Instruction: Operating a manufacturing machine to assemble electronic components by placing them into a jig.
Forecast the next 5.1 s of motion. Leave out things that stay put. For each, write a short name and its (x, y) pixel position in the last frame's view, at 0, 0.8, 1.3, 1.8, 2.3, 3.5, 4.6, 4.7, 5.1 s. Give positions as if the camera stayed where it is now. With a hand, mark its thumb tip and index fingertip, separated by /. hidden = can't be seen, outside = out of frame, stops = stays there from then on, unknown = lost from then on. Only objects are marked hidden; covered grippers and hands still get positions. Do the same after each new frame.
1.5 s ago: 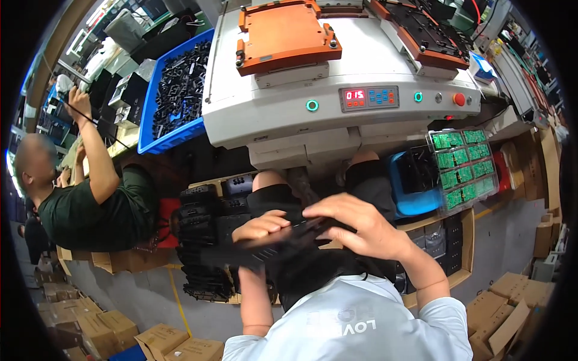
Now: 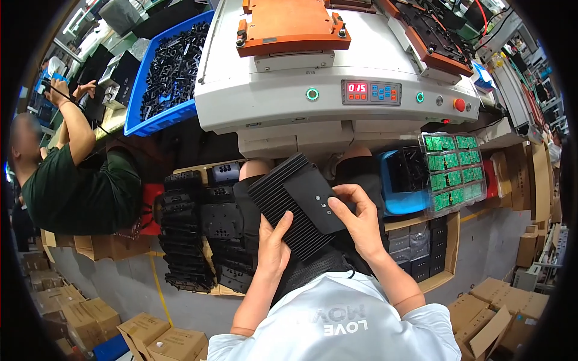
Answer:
black ribbed plastic panel: (294, 206) (297, 207) (301, 208) (309, 209) (300, 210) (310, 206) (307, 206) (300, 204) (311, 207)
black cover plate with holes: (313, 199) (377, 186) (338, 181) (338, 181) (338, 181) (338, 181) (355, 193) (369, 181) (333, 202)
small black insert with blue strip: hidden (317, 197) (325, 194) (337, 190) (333, 181) (337, 190) (329, 197) (323, 193) hidden
left hand: (290, 214)/(275, 192) (282, 212)/(276, 193) (299, 217)/(285, 196) (308, 221)/(291, 199) (296, 221)/(278, 206) (309, 220)/(294, 199) (292, 208)/(290, 191) (290, 206)/(287, 190) (304, 209)/(296, 190)
right hand: (332, 203)/(334, 188) (387, 183)/(393, 164) (338, 202)/(339, 194) (342, 198)/(348, 193) (327, 201)/(335, 199) (344, 197)/(350, 194) (359, 194)/(359, 190) (371, 188)/(372, 175) (339, 200)/(345, 176)

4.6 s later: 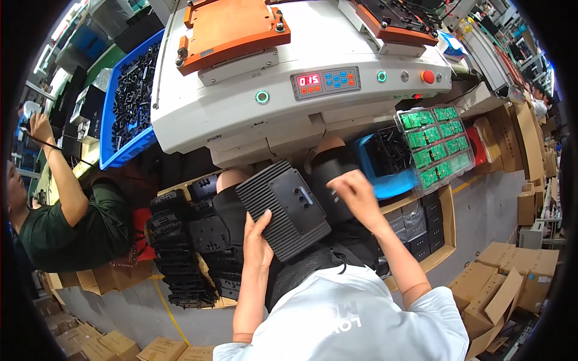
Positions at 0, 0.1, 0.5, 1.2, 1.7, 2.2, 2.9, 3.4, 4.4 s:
black ribbed plastic panel: (284, 209) (276, 208) (287, 209) (274, 228) outside (234, 19) (229, 19) (232, 18) (227, 4)
black cover plate with holes: (331, 188) (342, 173) (308, 202) (302, 223) hidden hidden hidden hidden hidden
left hand: (270, 213)/(265, 197) (267, 213)/(262, 196) (280, 214)/(271, 195) (236, 197)/(261, 179) (308, 16)/outside (283, 43)/(255, 15) (288, 66)/(256, 20) (283, 65)/(254, 19) (259, 123)/(256, 100)
right hand: (335, 187)/(335, 183) (346, 179)/(345, 166) (315, 198)/(316, 172) (331, 218)/(317, 202) outside (268, 6)/(276, 11) outside outside (337, 119)/(338, 103)

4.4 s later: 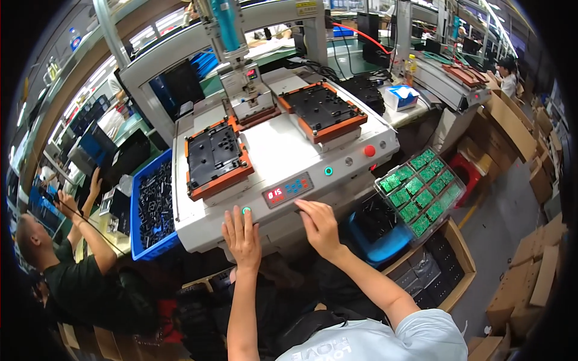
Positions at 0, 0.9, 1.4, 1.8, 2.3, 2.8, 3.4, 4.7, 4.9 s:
black ribbed plastic panel: (321, 106) (321, 106) (321, 106) (321, 106) (321, 98) (362, 81) hidden hidden hidden
left hand: (254, 225)/(247, 209) (254, 234)/(248, 222) (257, 231)/(251, 223) (259, 230)/(254, 222) (255, 231)/(250, 222) (256, 235)/(248, 229) (252, 225)/(238, 218) (247, 342)/(238, 341) (247, 346)/(237, 345)
right hand: (306, 212)/(302, 201) (355, 100)/(356, 104) (320, 83)/(329, 88) (322, 80)/(328, 82) (323, 89)/(334, 93) (377, 76)/(381, 81) (449, 168)/(449, 164) (391, 314)/(396, 308) (391, 313)/(396, 308)

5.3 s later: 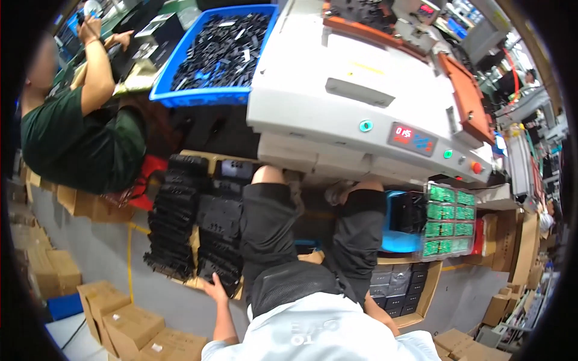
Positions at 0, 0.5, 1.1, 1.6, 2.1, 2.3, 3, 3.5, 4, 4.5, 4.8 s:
black ribbed plastic panel: (219, 273) (220, 266) (225, 289) (224, 251) (255, 231) (256, 234) (327, 211) (327, 231) (333, 228) (328, 232) (335, 232)
small black insert with blue strip: hidden hidden hidden hidden hidden hidden hidden hidden (411, 212) (359, 226) (379, 228)
left hand: (221, 272)/(208, 275) (216, 274)/(217, 273) (212, 279)/(218, 274) (227, 218)/(255, 201) (253, 223)/(289, 214) (261, 223)/(289, 224) (292, 218)/(314, 220) (322, 236)/(317, 219) (330, 241)/(324, 221) (326, 241)/(318, 220) (332, 245)/(323, 225)
right hand: (360, 282)/(364, 279) (396, 222)/(396, 220) (428, 169)/(456, 160) outside (222, 83)/(217, 70) (209, 162)/(199, 148) (352, 234)/(351, 229) (415, 216)/(418, 212) (412, 219)/(412, 217) (358, 230)/(362, 224) (377, 233)/(380, 229)

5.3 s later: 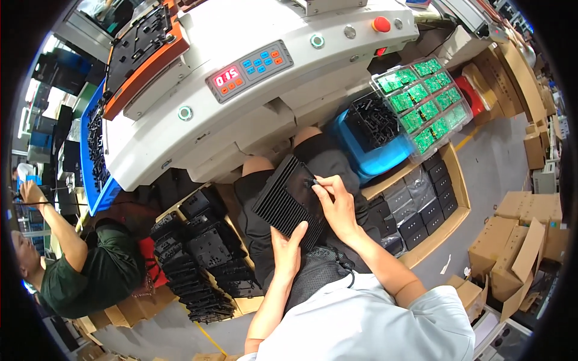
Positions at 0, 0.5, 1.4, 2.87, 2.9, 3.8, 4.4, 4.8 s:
black ribbed plastic panel: (292, 203) (282, 212) (299, 213) outside outside outside stops
small black insert with blue strip: (312, 183) (310, 202) (328, 204) hidden hidden hidden hidden hidden
left hand: (303, 225)/(282, 206) (285, 230)/(269, 208) (293, 220)/(287, 207) (261, 209)/(259, 199) (265, 209)/(262, 199) (269, 209)/(271, 203) stops
right hand: (316, 189)/(322, 179) (353, 184)/(347, 178) (381, 199)/(372, 193) outside outside outside outside outside

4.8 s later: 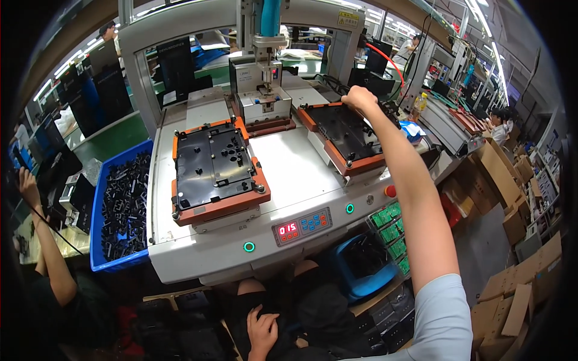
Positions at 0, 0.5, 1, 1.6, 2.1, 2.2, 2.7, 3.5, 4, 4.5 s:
black ribbed plastic panel: (213, 165) (213, 165) (213, 165) (213, 165) (213, 165) (213, 165) (213, 165) (309, 121) (376, 115) hidden
right hand: (344, 100)/(353, 98) (370, 112)/(378, 117) (389, 140)/(384, 140) (349, 215)/(352, 204) (260, 170)/(268, 162) (260, 158)/(271, 156) (242, 109)/(250, 110) (338, 123)/(334, 115) (396, 113)/(397, 111) (422, 182)/(419, 173)

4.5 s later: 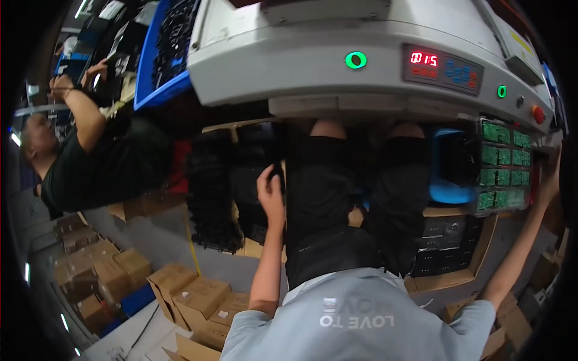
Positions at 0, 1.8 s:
left hand: (280, 179)/(277, 169) (322, 207)/(350, 200)
right hand: (549, 149)/(550, 137) (471, 180)/(476, 175)

